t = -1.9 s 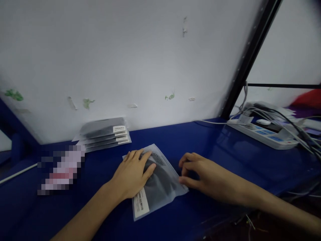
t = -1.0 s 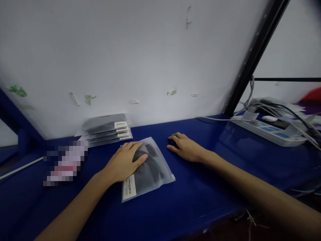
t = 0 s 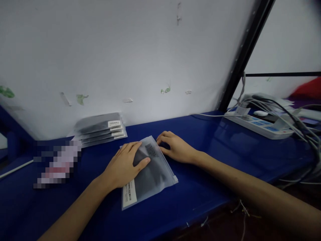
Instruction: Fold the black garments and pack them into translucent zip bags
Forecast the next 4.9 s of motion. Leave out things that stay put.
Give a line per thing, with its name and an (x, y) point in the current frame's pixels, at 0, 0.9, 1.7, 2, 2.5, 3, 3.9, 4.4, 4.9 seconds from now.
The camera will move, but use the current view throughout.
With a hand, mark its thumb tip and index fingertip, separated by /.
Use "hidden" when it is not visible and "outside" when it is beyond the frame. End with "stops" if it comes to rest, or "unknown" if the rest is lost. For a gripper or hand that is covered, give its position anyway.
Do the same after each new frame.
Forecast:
translucent zip bag: (147, 173) (150, 168) (120, 172) (113, 171) (89, 175) stops
black garment: (150, 172) (155, 162) (165, 140) (166, 144) (159, 142) (161, 143) (156, 148) (154, 147) (155, 139)
left hand: (148, 157)/(142, 143) (150, 155)/(144, 142) (140, 153)/(142, 153) (138, 151)/(137, 150) (159, 168)/(162, 155) (137, 149)/(135, 150) (128, 146)/(127, 142) (123, 143)/(123, 142) (117, 134)/(117, 133)
right hand: (158, 148)/(156, 146) (161, 143)/(167, 146) (163, 139)/(165, 144) (158, 151)/(164, 142) (160, 143)/(158, 142) (190, 125)/(187, 119) (186, 133)/(182, 125) (186, 130)/(184, 129) (187, 121)/(187, 119)

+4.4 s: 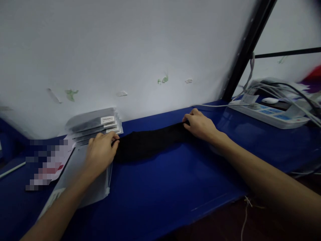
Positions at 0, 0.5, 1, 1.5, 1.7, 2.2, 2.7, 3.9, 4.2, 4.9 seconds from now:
black garment: (151, 143) (151, 135) (160, 159) (158, 160) (158, 161) (158, 165) (165, 163) (163, 168) stops
left hand: (117, 140)/(118, 139) (109, 131)/(110, 130) (110, 196)/(121, 188) (115, 211)/(121, 193) (114, 210)/(120, 193) (114, 213)/(119, 197) (145, 152)/(146, 147) (139, 145)/(137, 139) (141, 148)/(137, 137) (142, 149)/(138, 140)
right hand: (185, 124)/(184, 122) (186, 114)/(186, 111) (222, 153)/(210, 150) (220, 169)/(210, 158) (220, 169)/(210, 158) (224, 168)/(213, 159) (191, 139)/(185, 132) (178, 130)/(175, 127) (179, 131)/(177, 125) (179, 131)/(176, 128)

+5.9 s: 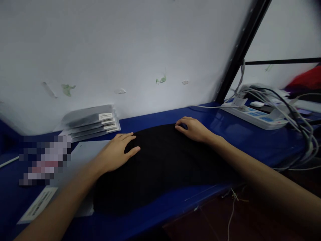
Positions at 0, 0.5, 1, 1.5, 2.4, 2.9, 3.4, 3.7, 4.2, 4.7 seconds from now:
black garment: (160, 164) (161, 174) (159, 175) (154, 154) (160, 160) (159, 156) (161, 164) (159, 152) (157, 150) (156, 150)
left hand: (139, 148)/(136, 138) (138, 141)/(137, 143) (133, 138)/(132, 138) (125, 127)/(124, 127) (142, 146)/(141, 147) (129, 195)/(134, 187) unknown
right hand: (176, 127)/(175, 128) (178, 124)/(178, 126) (180, 126)/(179, 127) (182, 116)/(181, 115) (179, 126)/(181, 130) (205, 148)/(203, 147) (225, 171)/(216, 168) (207, 131)/(203, 129) (183, 127)/(182, 128) (185, 128)/(186, 131)

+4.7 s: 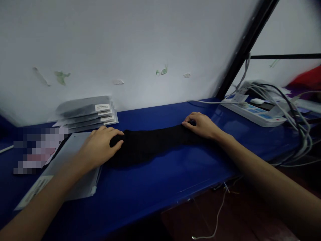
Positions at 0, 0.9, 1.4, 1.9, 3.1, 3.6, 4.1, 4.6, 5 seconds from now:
translucent zip bag: (65, 166) (65, 166) (65, 166) (65, 166) (67, 167) (127, 130) (122, 129) (120, 129) (123, 128)
black garment: (153, 144) (151, 143) (152, 140) (159, 136) (171, 135) (172, 135) (173, 139) (177, 152) (171, 147)
left hand: (122, 140)/(124, 135) (117, 132)/(120, 131) (166, 160)/(164, 158) (170, 167)/(164, 166) (118, 136)/(111, 139) (140, 145)/(142, 139) (131, 140)/(134, 138) (128, 138)/(129, 140) (132, 138)/(134, 140)
right hand: (183, 123)/(184, 125) (182, 123)/(185, 124) (183, 119)/(184, 122) (186, 100)/(177, 101) (167, 123)/(165, 119) (173, 121)/(170, 120) (170, 119)/(173, 127) (168, 131)/(163, 130) (163, 126)/(157, 124)

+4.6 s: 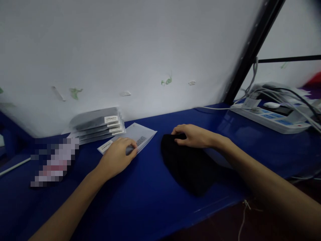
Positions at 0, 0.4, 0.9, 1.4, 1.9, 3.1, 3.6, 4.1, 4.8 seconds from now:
translucent zip bag: (129, 141) (132, 140) (139, 139) (143, 134) (151, 132) (149, 132) (157, 129) (156, 129) (154, 133)
black garment: (188, 163) (181, 158) (166, 166) (165, 159) (161, 148) (159, 137) (164, 133) (163, 133) (154, 139)
left hand: (137, 149)/(138, 150) (141, 149)/(142, 150) (141, 143)/(142, 146) (144, 142)/(146, 144) (144, 149)/(146, 148) (146, 151)/(147, 154) (143, 148)/(144, 150) (147, 148)/(147, 150) (145, 147)/(135, 144)
right hand: (176, 141)/(172, 139) (172, 136)/(166, 134) (154, 154)/(151, 154) (154, 153)/(149, 148) (159, 145)/(156, 148) (155, 147)/(152, 146) (158, 146)/(151, 142) (157, 144)/(150, 144) (168, 140)/(163, 129)

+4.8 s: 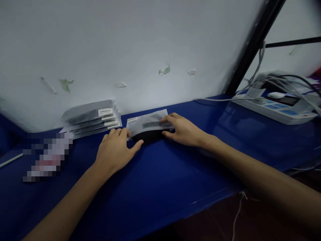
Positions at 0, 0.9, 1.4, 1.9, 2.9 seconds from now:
translucent zip bag: (149, 125) (151, 127) (151, 124) (151, 125) (150, 132)
black garment: (150, 133) (154, 131) (152, 125) (151, 125) (151, 132)
left hand: (141, 141)/(131, 138) (138, 147)/(141, 141) (143, 143)/(143, 144) (143, 142)/(142, 143) (148, 149)/(149, 152)
right hand: (165, 133)/(160, 122) (173, 124)/(166, 121) (151, 147)/(149, 143) (149, 143)/(149, 141) (175, 120)/(175, 119)

